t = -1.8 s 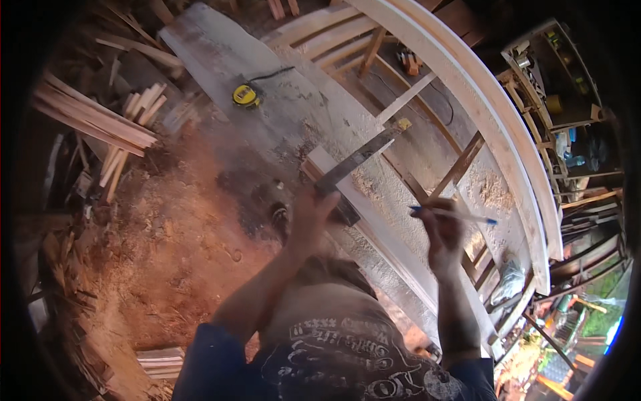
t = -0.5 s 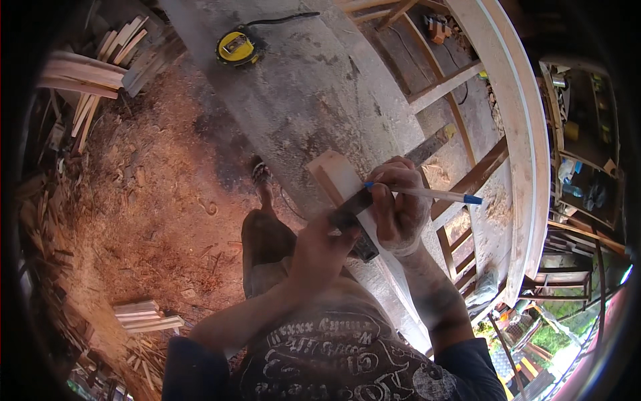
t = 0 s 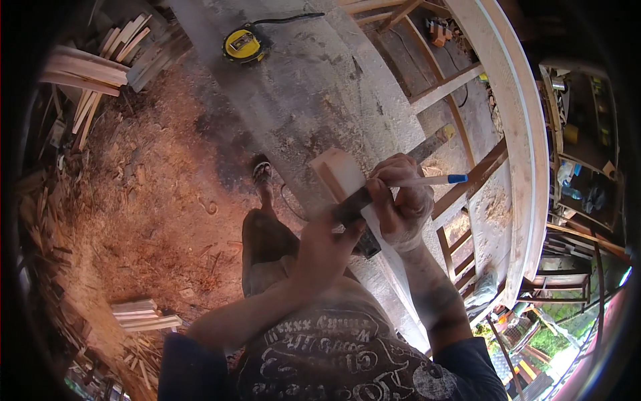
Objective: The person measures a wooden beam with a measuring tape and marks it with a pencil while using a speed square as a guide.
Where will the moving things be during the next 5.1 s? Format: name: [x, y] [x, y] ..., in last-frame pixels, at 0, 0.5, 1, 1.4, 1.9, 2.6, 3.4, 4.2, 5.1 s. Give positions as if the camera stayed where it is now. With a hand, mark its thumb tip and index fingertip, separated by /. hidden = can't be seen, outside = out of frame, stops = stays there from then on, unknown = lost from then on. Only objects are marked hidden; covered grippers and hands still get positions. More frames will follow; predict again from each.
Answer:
metal try square with black handle: [361, 199] [355, 204] [353, 203] [380, 180] [371, 177] [371, 150] [372, 148] [372, 146] [373, 140]
clear pen with blue cap: [421, 181] [409, 174] [407, 166] [442, 198] [437, 189] [443, 194] [414, 171] [403, 164] [411, 181]
left hand: [360, 222]/[359, 215] [360, 221]/[356, 208] [358, 221]/[353, 209] [357, 219]/[353, 211] [329, 234]/[334, 231] [349, 215]/[355, 216] stops
right hand: [371, 181]/[377, 185] [356, 189]/[366, 187] [362, 180]/[370, 183] [401, 170]/[415, 167] [379, 154]/[400, 144] [409, 150]/[403, 133] [371, 171]/[371, 167] [360, 175]/[364, 173] [372, 162]/[368, 159]

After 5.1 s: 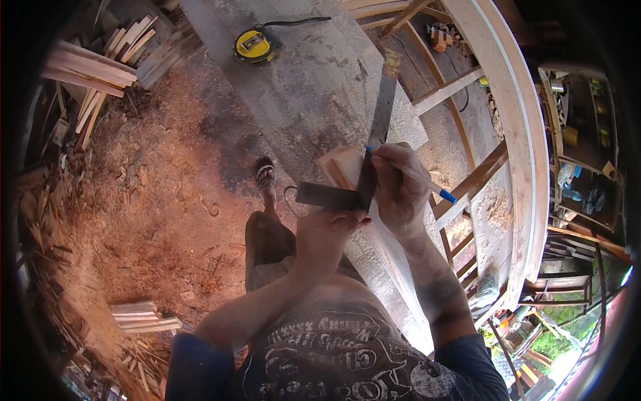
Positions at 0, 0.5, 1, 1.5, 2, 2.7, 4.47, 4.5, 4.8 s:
metal try square with black handle: [379, 138] [409, 219] [450, 359] [408, 393] [392, 385] [424, 359] [441, 347] stops
clear pen with blue cap: [416, 176] [447, 241] [427, 388] outside [378, 393] [399, 378] [428, 349] stops
pinkish wooden plank: [397, 261] [397, 261] [397, 261] [424, 299] [415, 290] [425, 298] stops
left hand: [358, 214]/[361, 208] [376, 274]/[379, 256] [414, 346]/[414, 337] [416, 307]/[435, 293] [392, 299]/[422, 297] [397, 365]/[408, 362] [418, 344]/[430, 352] stops
right hand: [378, 159]/[375, 155] [438, 214]/[434, 208] [436, 366]/[451, 370] [396, 395]/[404, 399] [381, 387]/[389, 389] [409, 376]/[407, 368] [428, 353]/[428, 344] stops

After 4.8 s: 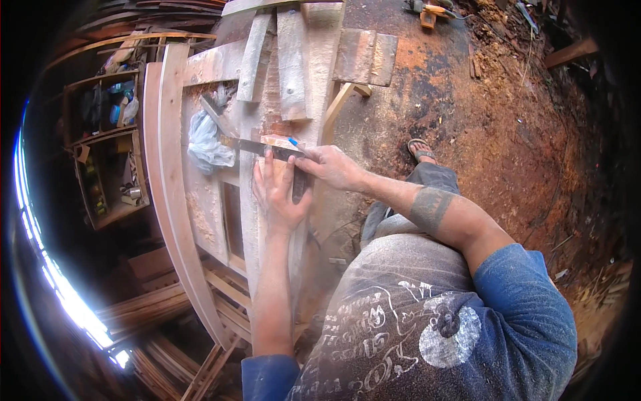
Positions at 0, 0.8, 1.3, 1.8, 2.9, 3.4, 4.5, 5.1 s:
clear pen with blue cap: [301, 147] [306, 147] [307, 147] [309, 147] [325, 119] [279, 135] [239, 133] [277, 139]
right hand: [296, 160]/[300, 166] [299, 159]/[297, 162] [300, 159]/[299, 162] [302, 159]/[297, 162] [300, 123]/[309, 126] [270, 141]/[263, 138] [257, 142]/[263, 138] [286, 149]/[290, 144]

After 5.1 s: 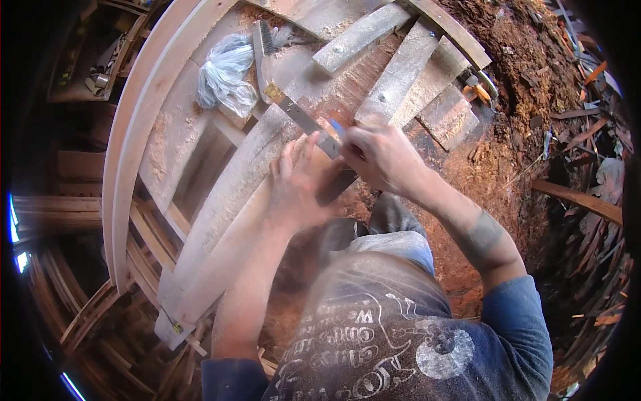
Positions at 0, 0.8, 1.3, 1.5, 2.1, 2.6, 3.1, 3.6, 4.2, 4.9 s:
metal try square with black handle: [314, 129] [315, 134] [254, 245] [226, 295] [241, 346] [210, 322] [191, 320] [193, 320] [196, 322] [204, 325]
clear pen with blue cap: [344, 134] [417, 194] [385, 234] [350, 263] [202, 298] [206, 292] [196, 301] [172, 333] [182, 329] [183, 330]
pinkish wooden plank: [248, 221] [248, 221] [248, 221] [248, 221] [248, 221] [223, 268] [210, 292] [199, 323] stops
left hand: [337, 200]/[345, 161] [329, 195]/[339, 152] [261, 281]/[252, 271] [237, 318]/[241, 314] [253, 361]/[263, 360] [227, 335]/[228, 330] [203, 327]/[202, 322] stops
right hand: [346, 151]/[353, 149] [399, 198]/[400, 196] [374, 239]/[371, 234] [341, 268]/[341, 263] [220, 308]/[199, 301] [223, 298]/[204, 294] [211, 303]/[197, 302] [177, 333]/[179, 330] [194, 330]/[193, 331] [195, 331]/[194, 332]

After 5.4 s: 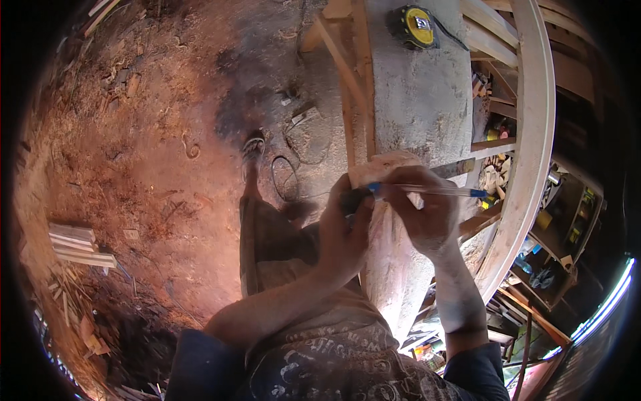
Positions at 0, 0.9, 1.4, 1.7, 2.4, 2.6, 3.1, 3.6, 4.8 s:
metal try square with black handle: [361, 196] [388, 181] [387, 183] [416, 174] [379, 143] [364, 114] [434, 201] [385, 328] [375, 342]
clear pen with blue cap: [429, 189] [453, 182] [451, 189] [391, 220] [394, 333] [377, 330] [381, 343] [326, 377] [388, 367]
pinkish wooden plank: [398, 261] [398, 261] [398, 261] [398, 261] [398, 261] [381, 310] [394, 327] [388, 337] [388, 337]
left hand: [368, 200]/[360, 175] [366, 198]/[361, 172] [369, 196]/[364, 171] [366, 201]/[365, 178] [353, 179]/[340, 160] [349, 153]/[333, 130] [411, 255]/[403, 229] [371, 345]/[377, 340] [365, 359]/[358, 354]
right hand: [389, 190]/[389, 182] [417, 174]/[417, 174] [411, 175]/[408, 175] [370, 196]/[370, 194] [380, 320]/[400, 317] [359, 325]/[384, 321] [396, 342]/[404, 336] [324, 372]/[319, 369] [380, 372]/[381, 366]

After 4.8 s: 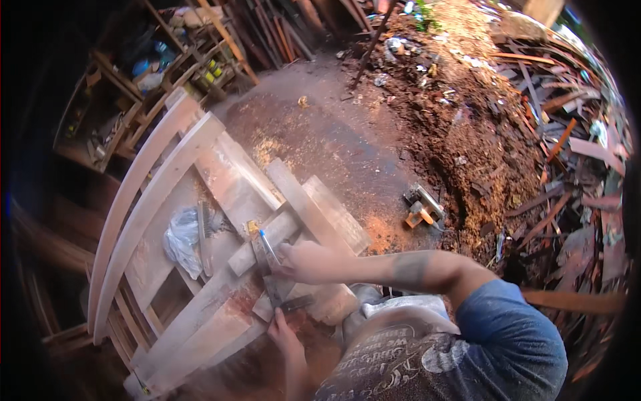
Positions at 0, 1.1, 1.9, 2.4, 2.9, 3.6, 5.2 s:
metal try square with black handle: [268, 278] [268, 265] [268, 265] [268, 265] [268, 265] [268, 265] hidden
long pale wooden beam: [120, 206] [120, 206] [120, 206] [120, 206] [138, 237] [201, 130] [226, 196]
left hand: [277, 310]/[287, 311] [297, 115]/[289, 119] [239, 103]/[239, 108] [254, 94]/[256, 103] [264, 112]/[266, 122] [214, 108]/[221, 99] [121, 232]/[124, 220]
right hand: [285, 269]/[287, 254] [307, 91]/[303, 94] [262, 70]/[261, 73] [189, 100]/[187, 106] [180, 133]/[175, 135] [299, 22]/[286, 24] [254, 49]/[247, 50]

